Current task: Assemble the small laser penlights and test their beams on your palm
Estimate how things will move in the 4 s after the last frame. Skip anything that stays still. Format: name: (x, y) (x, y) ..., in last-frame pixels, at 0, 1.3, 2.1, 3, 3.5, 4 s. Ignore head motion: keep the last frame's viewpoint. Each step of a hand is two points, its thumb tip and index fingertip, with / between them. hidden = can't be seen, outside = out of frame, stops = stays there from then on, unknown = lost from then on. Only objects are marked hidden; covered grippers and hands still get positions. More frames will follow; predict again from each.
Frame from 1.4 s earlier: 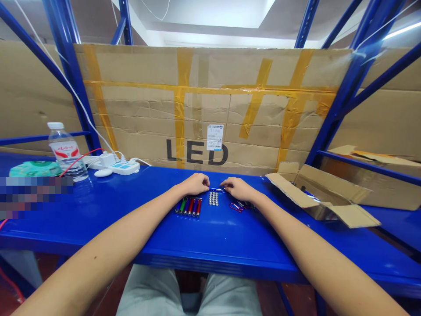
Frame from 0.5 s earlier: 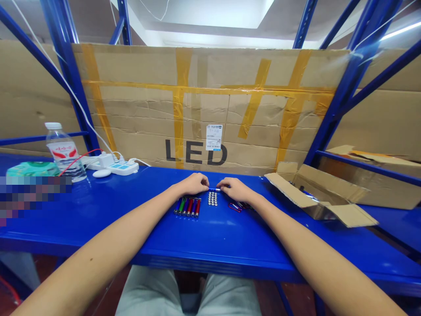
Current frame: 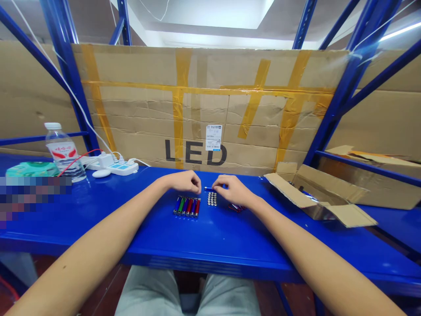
red penlight barrel: (197, 208) (227, 192) (228, 183) (223, 195) stops
button cell battery: (209, 205) (209, 205) (207, 202) (220, 192) hidden hidden
left hand: (199, 192)/(200, 194) (208, 199)/(209, 202) (206, 201)/(210, 202) (220, 192)/(222, 192) (215, 192)/(221, 195) (205, 202)/(208, 206)
right hand: (215, 188)/(211, 192) (232, 200)/(233, 197) (228, 187)/(223, 177) (225, 201)/(226, 201) (227, 201)/(223, 201) (226, 201)/(223, 200)

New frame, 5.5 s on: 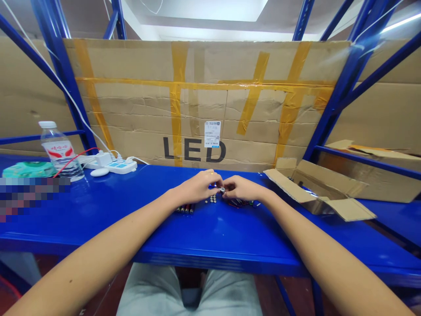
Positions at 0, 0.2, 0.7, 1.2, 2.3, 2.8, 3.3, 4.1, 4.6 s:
red penlight barrel: (223, 190) (223, 189) (223, 188) (223, 188) (222, 188) (223, 184) (222, 185) (221, 179) (222, 178)
silver penlight cap: hidden hidden hidden hidden hidden (202, 187) (217, 181) stops
button cell battery: hidden hidden hidden (209, 194) (220, 184) hidden hidden hidden hidden
left hand: (219, 189)/(222, 189) (222, 190)/(226, 189) (222, 188)/(225, 188) (207, 199)/(208, 200) (220, 187)/(224, 188) (198, 191)/(199, 194) (215, 179)/(219, 179) (216, 179)/(216, 181) (216, 179)/(216, 181)
right hand: (225, 196)/(226, 196) (226, 195)/(227, 195) (226, 192)/(225, 193) (225, 192)/(221, 192) (223, 192)/(225, 194) (222, 189)/(223, 190) (222, 188)/(219, 191) (221, 179)/(219, 184) (221, 179)/(219, 182)

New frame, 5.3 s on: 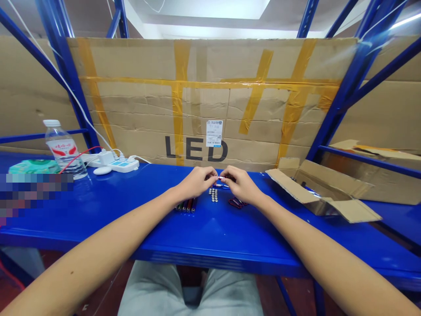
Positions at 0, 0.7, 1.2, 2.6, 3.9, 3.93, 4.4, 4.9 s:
red penlight barrel: (223, 178) (225, 180) (220, 179) (208, 165) (211, 179) (211, 179) (210, 175) (209, 170)
red penlight end section: hidden hidden hidden (229, 175) (221, 171) (221, 171) (222, 169) (224, 167)
silver penlight cap: (218, 177) (222, 171) (219, 170) hidden hidden hidden hidden (202, 172)
left hand: (218, 179)/(217, 181) (223, 185)/(223, 173) (220, 189)/(222, 169) (210, 169)/(212, 161) (218, 175)/(219, 175) (218, 175)/(219, 175) (216, 173)/(218, 170) (214, 166)/(212, 169)
right hand: (223, 178)/(222, 181) (221, 173)/(222, 175) (223, 172)/(226, 179) (228, 176)/(228, 178) (223, 172)/(219, 170) stops

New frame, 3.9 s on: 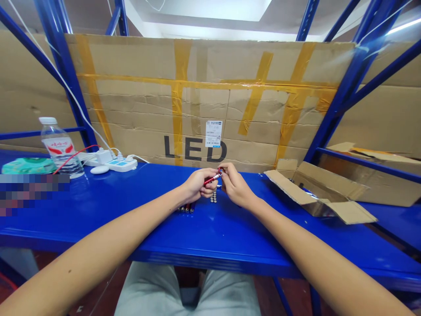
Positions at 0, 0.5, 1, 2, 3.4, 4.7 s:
red penlight barrel: (210, 180) (209, 176) (209, 171) (224, 171) stops
red penlight end section: (220, 172) (222, 170) (223, 167) (236, 175) stops
silver penlight cap: hidden hidden (201, 173) (218, 169) (215, 172) (216, 172)
left hand: (218, 175)/(218, 176) (215, 173)/(218, 171) (213, 167)/(212, 169) (195, 151)/(209, 161) (196, 152)/(213, 164) (194, 151)/(212, 162)

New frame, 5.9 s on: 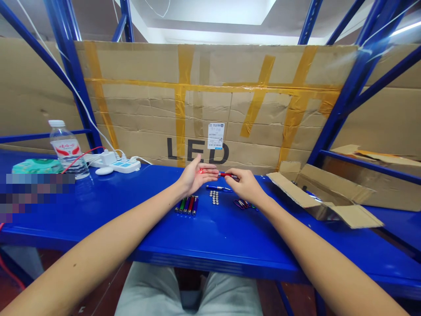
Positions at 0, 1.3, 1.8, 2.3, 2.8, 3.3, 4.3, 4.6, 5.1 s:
red penlight barrel: (225, 174) (225, 174) (226, 177) (221, 177) (216, 177) (215, 181) (215, 188) stops
red penlight end section: (235, 177) (235, 177) (235, 179) (232, 178) (226, 177) (225, 181) (224, 187) stops
silver penlight cap: (219, 174) (219, 174) (220, 176) hidden hidden hidden hidden hidden (207, 187)
left hand: (200, 154)/(216, 166) (198, 154)/(213, 165) (198, 154)/(213, 166) (217, 170)/(218, 173) (212, 176)/(213, 176) (211, 180)/(212, 180) (212, 187)/(214, 185) (211, 187)/(214, 185) (207, 183)/(210, 184)
right hand: (226, 177)/(223, 179) (227, 177)/(222, 178) (226, 179)/(222, 180) (223, 179)/(219, 180) (228, 177)/(227, 176) (227, 181)/(225, 183) (225, 190)/(222, 185) stops

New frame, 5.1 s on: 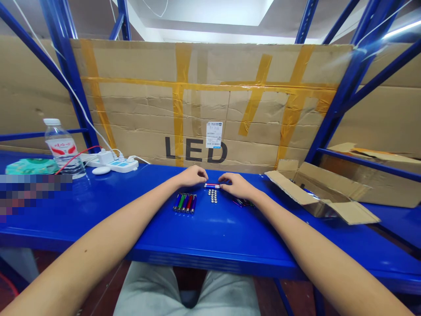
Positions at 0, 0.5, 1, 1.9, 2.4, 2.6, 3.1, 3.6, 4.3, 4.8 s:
purple penlight barrel: (193, 203) (193, 205) (220, 211) (226, 192) (225, 189) stops
button cell battery: hidden hidden hidden (211, 199) (209, 197) (208, 194) (220, 184) (222, 187) hidden hidden
button cell battery: hidden hidden hidden hidden hidden (210, 200) (210, 200) (210, 200) (210, 199) (218, 186)
left hand: (205, 182)/(208, 183) (196, 194)/(197, 195) (207, 205)/(202, 198) (211, 199)/(212, 201) (207, 199)/(209, 201) (204, 199)/(206, 200) (219, 185)/(222, 186) (217, 188)/(223, 189) (206, 201)/(209, 204) (218, 188)/(221, 188)
right hand: (221, 186)/(217, 183) (200, 208)/(191, 206) (222, 222)/(220, 219) (233, 201)/(227, 199) (228, 197)/(225, 193) (228, 198)/(224, 193) (225, 195)/(222, 192) stops

